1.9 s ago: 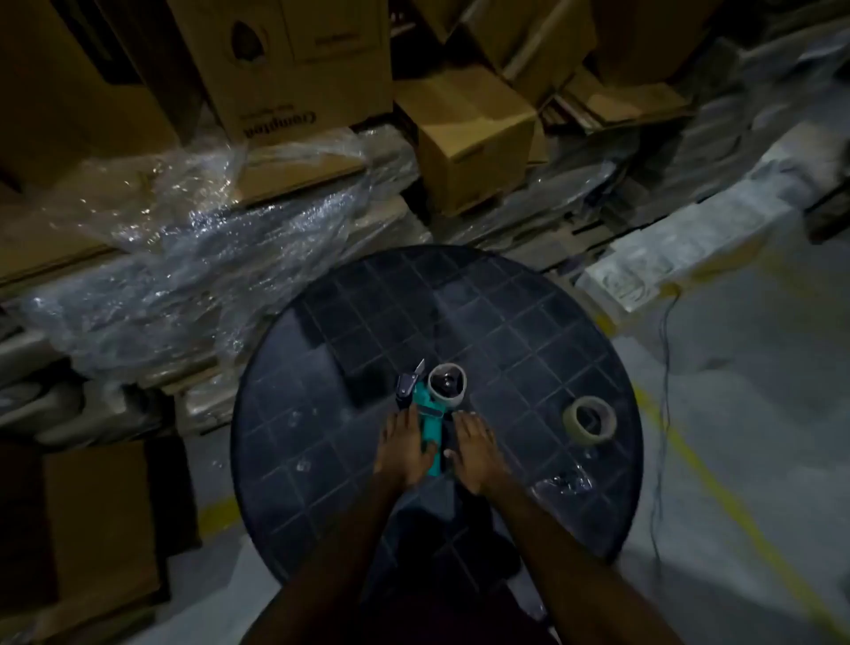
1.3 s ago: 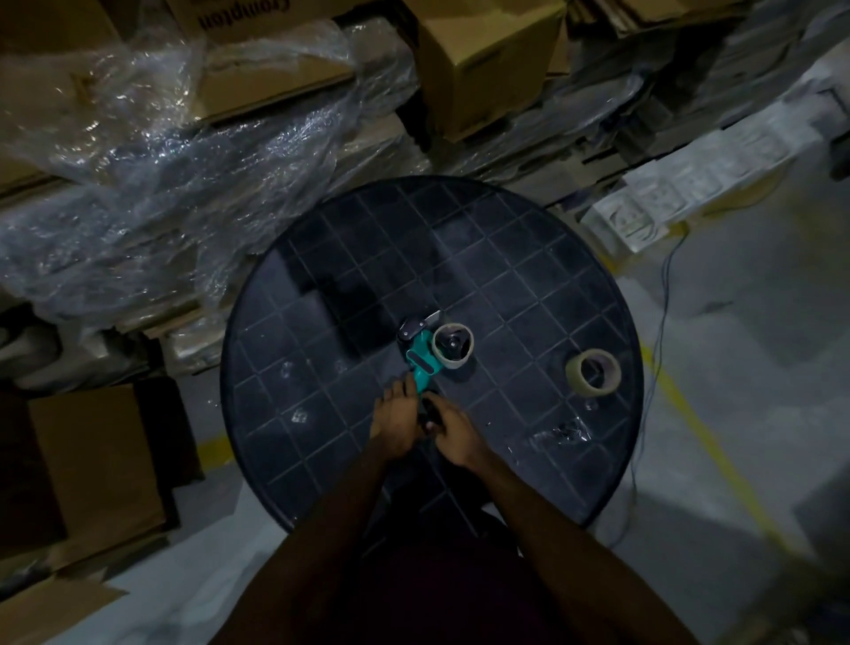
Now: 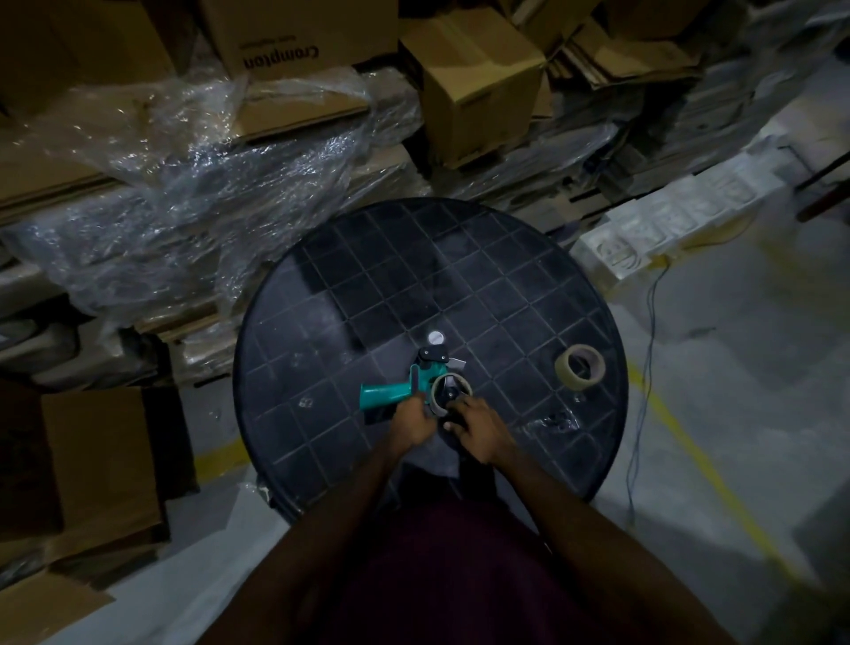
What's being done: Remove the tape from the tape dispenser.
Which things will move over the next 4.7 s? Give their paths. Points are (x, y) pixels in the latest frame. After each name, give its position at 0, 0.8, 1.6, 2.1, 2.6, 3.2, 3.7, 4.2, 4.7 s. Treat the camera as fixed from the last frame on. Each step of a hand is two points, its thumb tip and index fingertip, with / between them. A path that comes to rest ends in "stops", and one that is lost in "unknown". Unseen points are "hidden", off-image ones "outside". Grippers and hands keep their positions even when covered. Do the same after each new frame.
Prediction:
empty cardboard tape core: (450, 391) (452, 391) (452, 390) (452, 393) (454, 396) (454, 397) (446, 380) (349, 391) (298, 395)
left hand: (430, 417)/(428, 406) (443, 383)/(435, 396) (456, 384)/(437, 391) (444, 388)/(433, 399) (448, 390)/(442, 399) (445, 389)/(439, 394) (431, 381)/(432, 380) (332, 399)/(336, 406) (276, 403)/(274, 403)
right hand: (447, 424)/(448, 408) (450, 398)/(455, 390) (458, 396)/(463, 399) (456, 390)/(462, 390) (457, 395)/(463, 388) (457, 394)/(462, 385) (454, 381)/(455, 371) (361, 395)/(361, 373) (300, 396)/(300, 389)

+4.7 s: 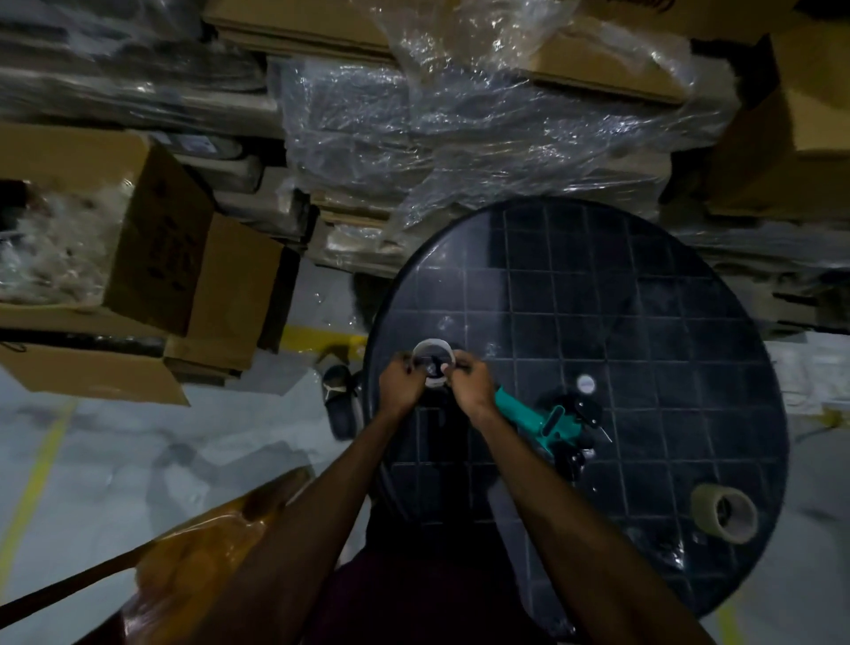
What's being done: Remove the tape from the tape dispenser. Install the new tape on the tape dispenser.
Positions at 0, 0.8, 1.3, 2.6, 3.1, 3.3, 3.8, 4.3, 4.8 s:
empty cardboard tape core: (433, 360) (423, 339) stops
yellowish clear tape roll: (725, 512) (725, 512) (725, 512) (723, 510) (697, 514) (682, 523) (620, 487) (577, 468) (584, 453)
left hand: (423, 368)/(419, 364) (425, 370)/(420, 366) (522, 453)/(521, 447) (720, 539)/(706, 527) (720, 520)/(679, 506) (706, 536)/(700, 536) (633, 493)/(628, 495) (580, 467)/(580, 464) (590, 450)/(586, 442)
right hand: (442, 370)/(442, 361) (446, 371)/(451, 354) (534, 459)/(541, 441) (732, 558)/(740, 536) (738, 550)/(726, 532) (709, 572)/(704, 555) (657, 531)/(646, 512) (615, 490)/(604, 488) (622, 483)/(620, 480)

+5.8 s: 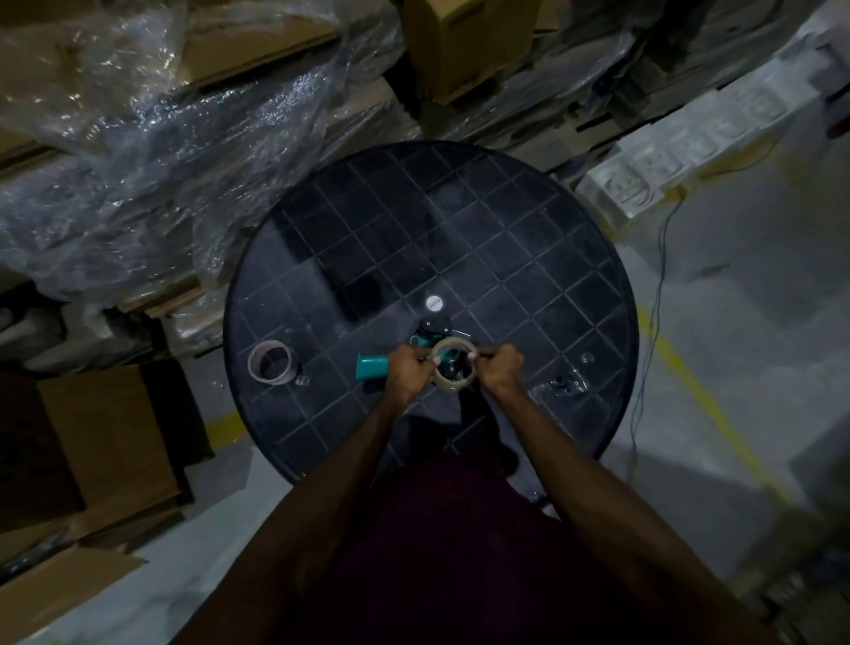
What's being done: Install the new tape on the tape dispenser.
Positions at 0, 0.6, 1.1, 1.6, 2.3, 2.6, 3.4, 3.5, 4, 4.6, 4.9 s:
left hand: (438, 363)/(437, 361) (440, 365)/(437, 360) (434, 366)/(432, 360) (438, 365)/(432, 358) (439, 358)/(436, 356) (443, 368)/(433, 363) (436, 365)/(429, 356) (439, 370)/(437, 347) (450, 390)/(446, 339) stops
right hand: (471, 358)/(475, 354) (472, 358)/(478, 354) (468, 358)/(474, 352) (465, 365)/(472, 358) (465, 372)/(472, 369) (466, 356)/(469, 365) (463, 368)/(471, 372) (463, 363)/(468, 370) (457, 387)/(462, 348) (468, 382)/(468, 340) (471, 374)/(464, 357)

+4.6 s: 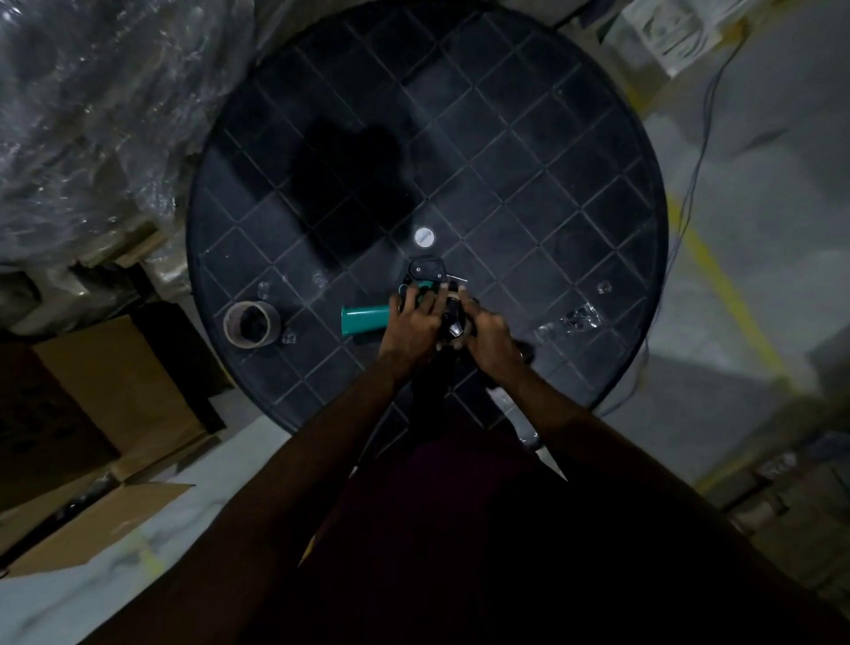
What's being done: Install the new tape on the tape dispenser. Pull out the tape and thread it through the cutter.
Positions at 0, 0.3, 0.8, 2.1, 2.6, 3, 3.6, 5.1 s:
teal tape dispenser: (409, 293) (409, 293) (409, 293) (411, 295) (437, 340) (436, 353) (418, 354) (430, 361)
yellowish clear tape roll: (450, 319) (451, 318) (448, 324) (437, 271) (444, 324) (439, 327) (413, 316) (424, 335)
left hand: (437, 347)/(440, 287) (440, 344)/(440, 284) (432, 348)/(429, 295) (434, 355)/(439, 322) (407, 340)/(395, 314) (425, 346)/(410, 331) (401, 332)/(395, 315) (410, 351)/(407, 349)
right hand: (466, 332)/(465, 284) (470, 324)/(461, 303) (443, 353)/(452, 300) (401, 317)/(416, 273) (434, 369)/(444, 325) (432, 388)/(426, 328) (425, 382)/(409, 324) (416, 402)/(436, 321)

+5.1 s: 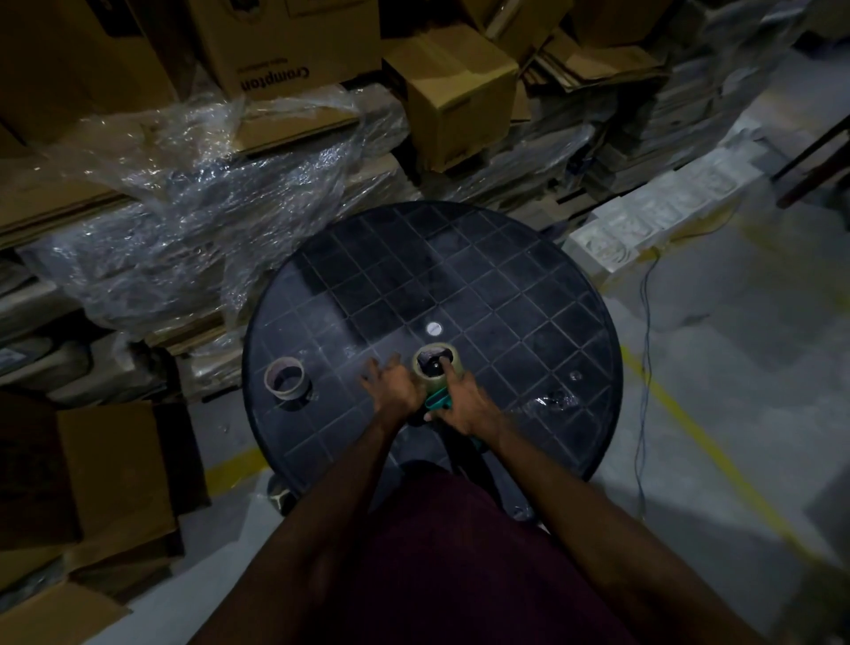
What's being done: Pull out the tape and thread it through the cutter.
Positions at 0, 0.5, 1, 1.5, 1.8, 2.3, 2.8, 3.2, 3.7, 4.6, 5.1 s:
teal tape dispenser: (437, 398) (432, 407) (430, 402) (437, 400) (433, 394) (443, 403) (441, 414) (438, 417) (441, 411) (440, 357) (419, 338)
yellowish clear tape roll: (436, 363) (427, 382) (425, 374) (435, 375) (430, 366) (446, 381) (443, 390) (441, 393) (431, 394) (440, 333) (379, 325)
left hand: (421, 386)/(418, 389) (424, 395)/(405, 387) (412, 393)/(406, 391) (421, 393)/(414, 393) (418, 384)/(405, 379) (417, 391)/(405, 390) (418, 393)/(403, 396) (416, 389)/(401, 384) (394, 374)/(390, 375) (437, 379)/(447, 398) (441, 356)/(449, 364)
right hand: (425, 420)/(445, 356) (422, 417)/(453, 402) (427, 410)/(454, 392) (437, 407)/(462, 393) (429, 400)/(454, 387) (435, 406)/(455, 409) (437, 417)/(450, 416) (431, 410)/(445, 419) (442, 402)/(453, 435) (439, 379)/(444, 387) (438, 369)/(436, 379)

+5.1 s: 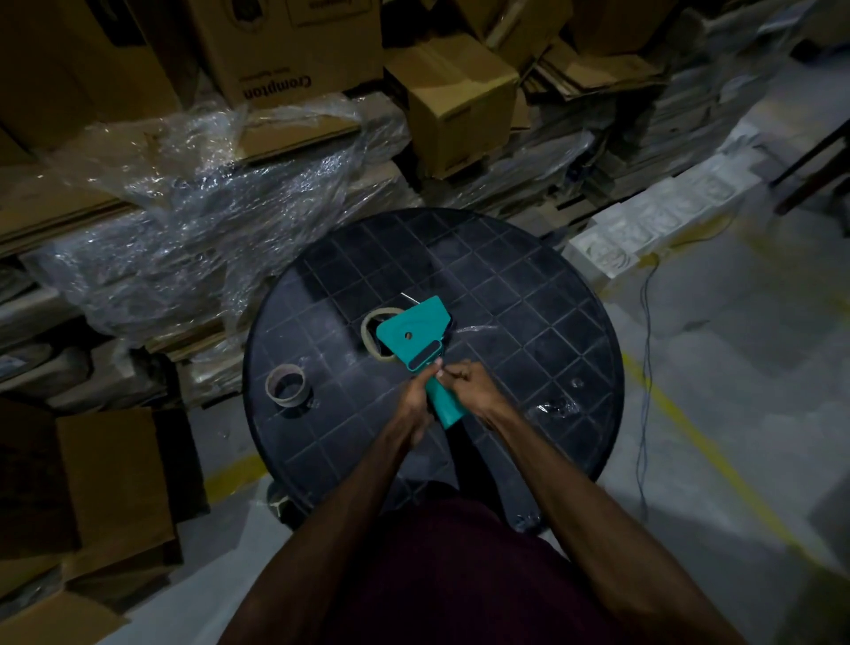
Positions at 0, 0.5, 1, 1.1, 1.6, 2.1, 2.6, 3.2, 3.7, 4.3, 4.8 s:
teal tape dispenser: (421, 346) (428, 337) (463, 354) (469, 363) (491, 389) (472, 384) (465, 383) (451, 372) (454, 365) (521, 408) (541, 397)
yellowish clear tape roll: (381, 332) (399, 304) (446, 315) (451, 325) (490, 351) (459, 344) (449, 343) (430, 335) (433, 330) (527, 379) (552, 373)
left hand: (443, 363)/(451, 371) (430, 366)/(430, 367) (452, 383)/(452, 371) (456, 395)/(464, 381) (456, 411)/(465, 412) (446, 403)/(455, 408) (447, 404)/(454, 416) (435, 406)/(441, 399) (438, 403)/(444, 401) (491, 425)/(490, 424) (525, 405)/(516, 406)
right hand: (440, 377)/(438, 387) (479, 338)/(450, 363) (493, 367)/(486, 360) (501, 368)/(492, 362) (538, 377)/(538, 382) (534, 362)/(542, 345) (556, 362)/(552, 357) (509, 385)/(511, 430) (485, 374)/(472, 396) (565, 402)/(562, 397) (574, 396)/(568, 390)

